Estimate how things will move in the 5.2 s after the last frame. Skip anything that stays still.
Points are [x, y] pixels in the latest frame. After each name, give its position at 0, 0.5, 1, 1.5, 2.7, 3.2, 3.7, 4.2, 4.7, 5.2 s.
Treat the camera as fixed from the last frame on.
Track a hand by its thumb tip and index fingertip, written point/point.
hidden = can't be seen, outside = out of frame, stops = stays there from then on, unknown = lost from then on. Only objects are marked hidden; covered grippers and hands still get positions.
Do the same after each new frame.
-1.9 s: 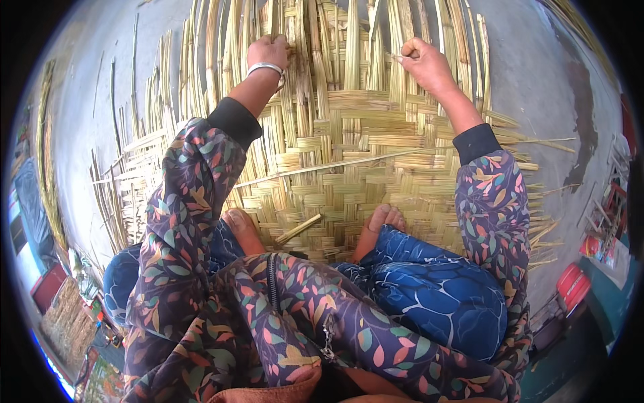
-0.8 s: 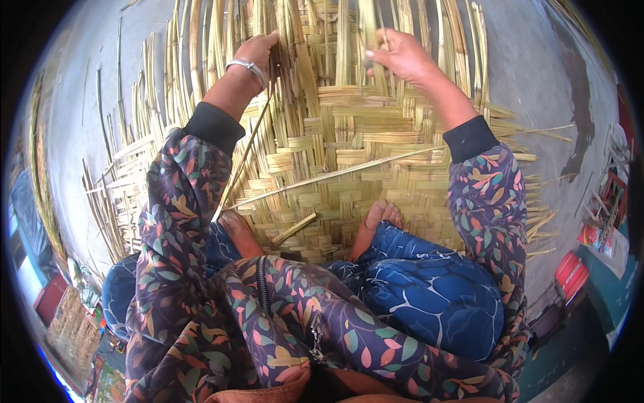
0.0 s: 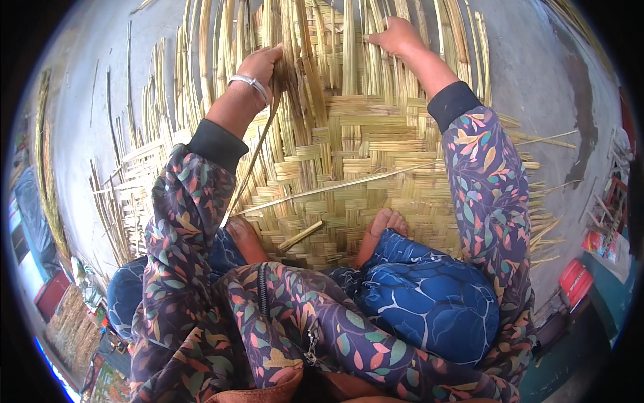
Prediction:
long flattened reed strip: [282, 58] [281, 58] [281, 61] [276, 57] [330, 53] [336, 85] [341, 86] [348, 85] [349, 90] [352, 89]
bunch of pale reed strips: [378, 42] [388, 44] [389, 35] [392, 13] [389, 38] stops
left hand: [279, 49]/[286, 50] [280, 41]/[288, 48] [280, 44]/[288, 56] [278, 49]/[284, 51] [268, 74]/[266, 80] [274, 97]/[262, 107] [281, 93]/[269, 101] [287, 90]/[275, 99] [306, 87]/[292, 83] [427, 100]/[418, 93]
right hand: [368, 39]/[382, 33] [378, 31]/[383, 28] [376, 25]/[392, 33] [394, 8]/[377, 20] [431, 58]/[423, 58] [425, 82]/[420, 83] [444, 87]/[431, 86] [448, 84]/[438, 80] [452, 91]/[444, 90] [484, 82]/[462, 83]

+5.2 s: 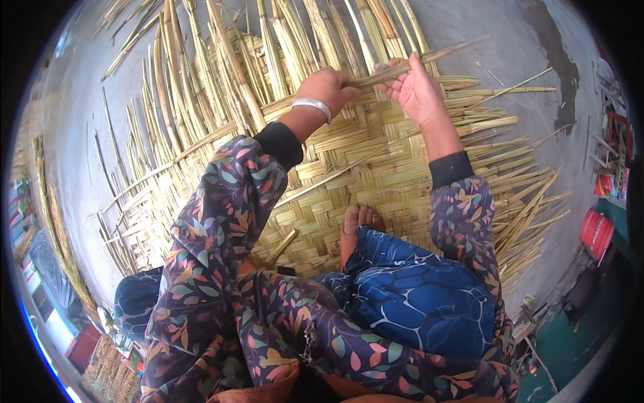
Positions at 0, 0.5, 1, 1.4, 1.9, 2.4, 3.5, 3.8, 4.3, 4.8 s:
long flattened reed strip: [282, 106] [276, 108] [276, 109] [274, 108] [273, 108] [273, 108] [281, 103] [279, 103] [311, 73] [308, 69]
bunch of brownish reed strips: [330, 38] [328, 32] [346, 35] [354, 40] [346, 24] stops
bunch of yellow reed strips: hidden hidden hidden hidden [390, 33] [390, 33] [395, 31] [397, 29] [404, 31] [392, 34]
left hand: [358, 92]/[349, 88] [338, 75]/[327, 84] [336, 75]/[328, 80] [342, 84]/[342, 77] [332, 91]/[326, 71] [334, 103]/[338, 87] [383, 59]/[370, 63] [377, 58]/[370, 69] [392, 67]/[379, 70] [390, 69]/[379, 69]
right hand: [414, 54]/[390, 63] [336, 50]/[349, 34] [340, 50]/[341, 45] [364, 44]/[358, 40] [385, 70]/[384, 65] [389, 76]/[388, 69] [388, 33]/[401, 26] [394, 31]/[389, 27] [429, 31]/[418, 24] [434, 48]/[430, 42]

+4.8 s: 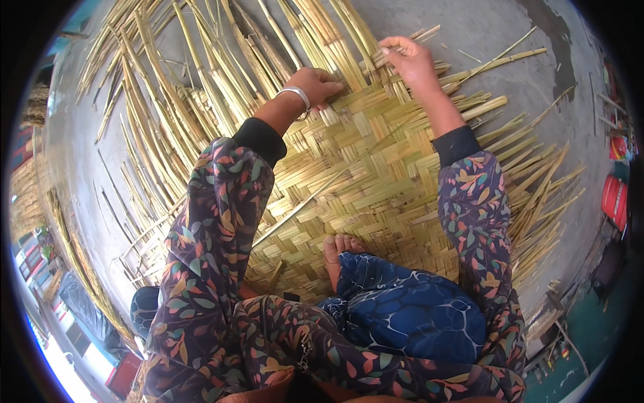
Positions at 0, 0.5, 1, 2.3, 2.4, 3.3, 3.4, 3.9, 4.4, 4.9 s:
long flattened reed strip: [260, 111] [246, 150] [236, 152] [333, 99] [339, 97] [339, 101] [338, 100] [333, 101] [321, 98] [318, 101]
left hand: [342, 87]/[334, 89] [335, 114]/[327, 94] [337, 95]/[330, 91] [339, 64]/[330, 58] [343, 63]/[334, 56] [341, 69]/[340, 49] [342, 69]/[339, 49] [333, 70]/[321, 47] [333, 70]/[330, 65] [328, 74]/[328, 71]
right hand: [384, 49]/[379, 44] [390, 64]/[390, 58] [385, 126]/[392, 121] [382, 128]/[386, 119] [382, 128]/[387, 119] [379, 130]/[388, 120] [378, 130]/[392, 120] [374, 131]/[391, 121] [374, 131]/[384, 121] [368, 132]/[385, 123]

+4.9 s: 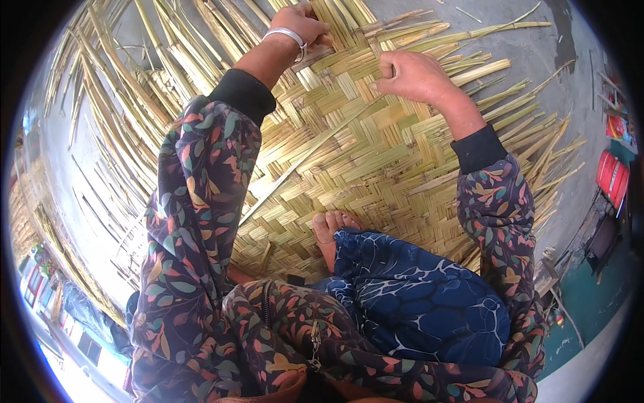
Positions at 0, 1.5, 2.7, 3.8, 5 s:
long flattened reed strip: [317, 55] [308, 61] [315, 63] [313, 62] [262, 93]
left hand: [328, 25]/[327, 22] [322, 29]/[323, 27] [315, 32]/[317, 26] [314, 34]/[316, 29] [326, 35]/[305, 22]
right hand: [378, 88]/[398, 77] [372, 91]/[379, 79] [372, 96]/[378, 83] [371, 95]/[383, 83] [366, 83]/[379, 74]

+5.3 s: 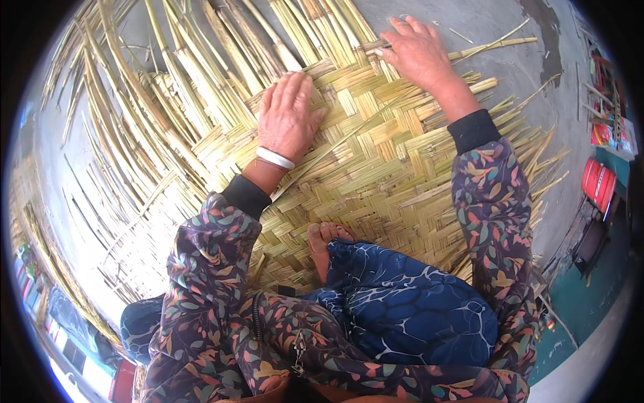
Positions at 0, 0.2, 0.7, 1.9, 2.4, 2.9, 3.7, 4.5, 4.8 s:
long flattened reed strip: [252, 106] [225, 132] [225, 132] [165, 164] [188, 150] [187, 152] [183, 156] [148, 197] [124, 212]
left hand: [322, 106]/[308, 72] [324, 110]/[309, 78] [332, 106]/[316, 77] [125, 219]/[131, 208] [146, 203]/[150, 201] [145, 207]/[153, 202] [147, 207]/[148, 201] [121, 254]/[119, 247] [96, 281]/[94, 276]
right hand: [385, 48]/[388, 30] [375, 45]/[387, 35] [374, 48]/[388, 40] [311, 136]/[283, 96] [188, 177]/[181, 159] [182, 177]/[187, 161] [179, 185]/[185, 166] [185, 180]/[191, 159] [152, 209]/[159, 185]

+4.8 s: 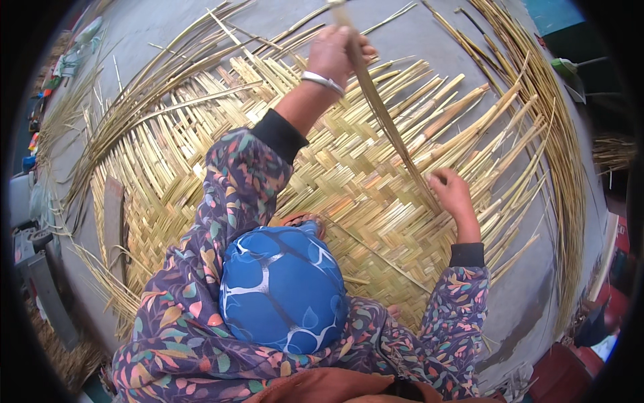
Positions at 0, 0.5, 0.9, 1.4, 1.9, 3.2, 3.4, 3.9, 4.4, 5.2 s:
long flattened reed strip: [362, 76] [429, 162] [396, 148] [385, 134] [395, 135] [449, 156] [450, 157] [452, 154] [453, 151] [377, 127]
tapered reed piece: hidden [551, 179] [551, 228] [451, 256] stops
left hand: [348, 29]/[358, 33] [443, 136]/[438, 132] [414, 47]/[414, 55] [385, 116]/[386, 116] [400, 101]/[405, 101] [443, 176]/[437, 162] [443, 176]/[438, 162] [457, 172]/[452, 164] [459, 150]/[451, 158] [404, 152]/[402, 150]
right hand: [427, 175]/[432, 176] [499, 152]/[480, 134] [509, 179]/[497, 158] [412, 217]/[396, 217] [425, 202]/[430, 199] [441, 202]/[442, 218] [442, 202]/[443, 219] [436, 198]/[438, 210] [431, 197]/[436, 196] [425, 203]/[434, 194]

